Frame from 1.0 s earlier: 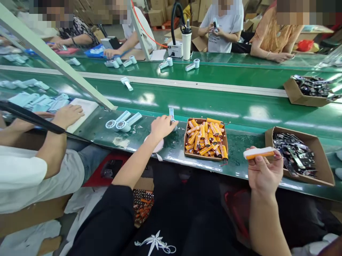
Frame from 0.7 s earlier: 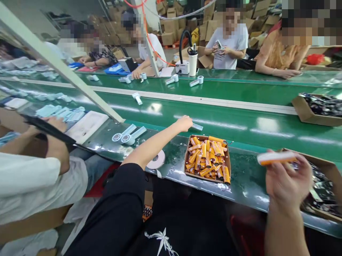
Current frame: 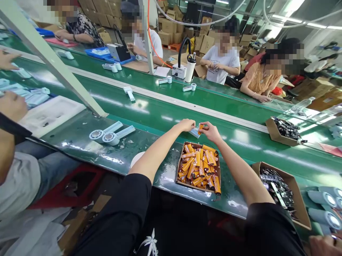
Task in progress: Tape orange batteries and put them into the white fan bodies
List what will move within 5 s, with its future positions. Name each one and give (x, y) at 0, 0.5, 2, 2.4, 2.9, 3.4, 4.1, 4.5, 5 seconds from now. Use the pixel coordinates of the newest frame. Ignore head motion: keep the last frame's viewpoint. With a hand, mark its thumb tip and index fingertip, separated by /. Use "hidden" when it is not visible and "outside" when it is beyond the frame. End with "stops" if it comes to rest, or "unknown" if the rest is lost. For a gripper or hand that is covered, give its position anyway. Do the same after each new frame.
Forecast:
white tape roll: (137, 160) (137, 160) (145, 163) (170, 168) (172, 167) (171, 169) (156, 167) stops
white fan body: (194, 132) (194, 134) (208, 141) stops
white fan body: (118, 135) (118, 135) (118, 135) (118, 135) (118, 135) (118, 135) (118, 135) (132, 134) (189, 135)
orange battery: (201, 128) (198, 131) (214, 146) stops
orange battery: hidden hidden hidden hidden (201, 151) (189, 174) (251, 167) (253, 194) (217, 138)
left hand: (194, 130)/(193, 128) (195, 126)/(196, 125) (147, 177)/(150, 167) (165, 180)/(174, 173) (165, 180)/(176, 172) (162, 181)/(175, 174) (152, 168)/(152, 160) (133, 138)/(135, 135) (183, 135)/(183, 135)
right hand: (199, 130)/(200, 125) (198, 135)/(196, 130) (201, 164)/(199, 157) (207, 147)/(204, 142) (200, 149)/(200, 148) (187, 180)/(189, 165) (246, 167)/(265, 163) (249, 190)/(260, 184) (211, 142)/(214, 131)

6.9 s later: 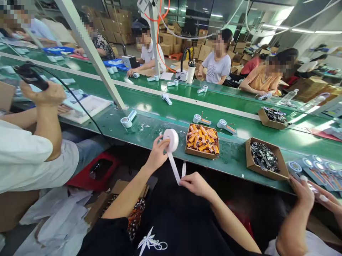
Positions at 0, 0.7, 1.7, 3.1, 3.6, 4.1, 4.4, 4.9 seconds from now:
white tape roll: (170, 140) (179, 140) (193, 138) (172, 133) stops
white fan body: (128, 119) (128, 119) (128, 119) (171, 114) (194, 114) (194, 113) (195, 110) (216, 114)
white fan body: (167, 99) (167, 99) (167, 99) (167, 99) (167, 99) (167, 99) (167, 99) (190, 96)
orange battery: hidden (209, 131) (211, 129) (239, 134) (207, 108) (197, 112) (205, 114) (220, 116)
left hand: (169, 149)/(172, 143) (174, 149)/(180, 145) (186, 145)/(193, 144) (164, 120)/(166, 119) (187, 120)/(189, 121) (194, 114)/(191, 113) (195, 113)/(194, 113) (187, 106)/(191, 105)
right hand: (179, 182)/(183, 187) (209, 137)/(213, 131) (207, 142)/(214, 146) (238, 143)/(250, 141) (202, 115)/(202, 112) (194, 118)/(192, 116) (192, 121)/(192, 119) (217, 121)/(216, 120)

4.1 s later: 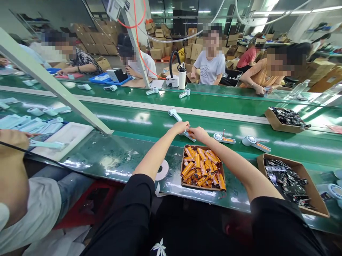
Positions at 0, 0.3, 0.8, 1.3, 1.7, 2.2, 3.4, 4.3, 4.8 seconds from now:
white tape roll: (162, 169) (162, 169) (162, 169) (162, 169) (158, 170) (162, 164) (178, 169) (156, 172) (157, 173)
white fan body: (188, 134) (188, 133) (215, 138) stops
white fan body: (175, 114) (175, 114) (179, 114) (146, 150) (139, 153) (139, 153) (139, 153) (139, 153) (170, 139)
orange battery: (191, 133) (201, 136) (220, 142) stops
orange battery: hidden hidden hidden hidden hidden hidden (194, 172) (265, 163) (247, 156)
left hand: (189, 128)/(187, 127) (191, 127)/(189, 127) (181, 120)/(185, 118) (152, 144)/(151, 146) (152, 181)/(157, 173) (154, 175)/(159, 169) (168, 178)/(179, 174) (157, 182)/(158, 173) (164, 141)/(166, 142)
right hand: (189, 135)/(187, 131) (188, 138)/(189, 135) (217, 138)/(216, 136) (249, 198)/(244, 194) (225, 192)/(223, 189) (177, 219)/(179, 215) (190, 180)/(190, 166) (267, 162)/(282, 153) (244, 158)/(252, 150)

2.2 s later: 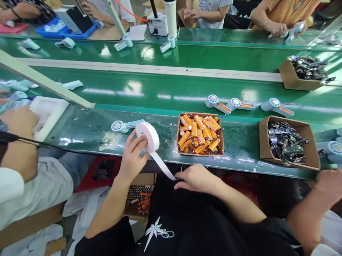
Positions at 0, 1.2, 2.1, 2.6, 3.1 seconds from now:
white tape roll: (148, 137) (169, 142) (146, 145) stops
white fan body: (124, 127) (124, 127) (124, 127) (160, 107) (182, 103)
orange battery: hidden (190, 142) (278, 126) (253, 119) (188, 99)
left hand: (147, 148)/(151, 142) (162, 150)/(174, 145) (153, 153)/(152, 145) (155, 111)/(158, 112) (181, 99)/(179, 99)
right hand: (175, 183)/(177, 179) (185, 150)/(186, 136) (282, 125)/(309, 111) (249, 122)/(260, 112) (185, 100)/(184, 96)

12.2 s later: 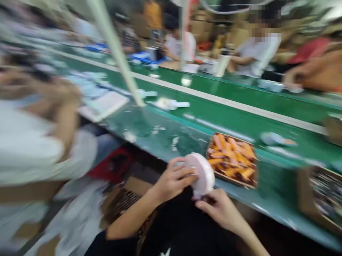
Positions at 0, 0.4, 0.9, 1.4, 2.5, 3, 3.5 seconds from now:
white tape roll: (199, 174) (199, 166) (202, 163) (207, 166) (190, 146) stops
white fan body: (171, 105) (171, 105) (171, 105) (171, 105) (195, 109) (224, 123) (224, 124)
orange battery: hidden (249, 150) (259, 158) (242, 177) (279, 152) (293, 143) (240, 119)
left hand: (193, 180)/(200, 181) (196, 174)/(202, 171) (196, 170)/(206, 169) (199, 171)/(214, 172) (196, 107)/(191, 105) (208, 125)/(212, 126) (222, 120)/(220, 120)
right hand: (191, 201)/(192, 206) (236, 152)/(235, 148) (248, 161)/(242, 150) (229, 185)/(229, 168) unknown

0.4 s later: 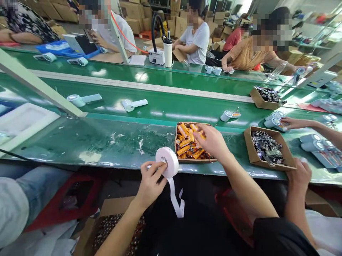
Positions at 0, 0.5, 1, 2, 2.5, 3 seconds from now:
white tape roll: (167, 162) (168, 158) (172, 159) (154, 145) stops
white fan body: (133, 105) (133, 105) (133, 105) (148, 105) (179, 113) (180, 113)
orange battery: (197, 132) (202, 138) (193, 160) (218, 126) (226, 115) (189, 105)
left hand: (165, 171)/(169, 166) (163, 168)/(171, 163) (166, 168)/(177, 163) (150, 103)/(145, 102) (169, 118)/(173, 118) (180, 109)/(179, 110)
right hand: (193, 136)/(193, 133) (200, 142)/(196, 133) (191, 168)/(190, 153) unknown

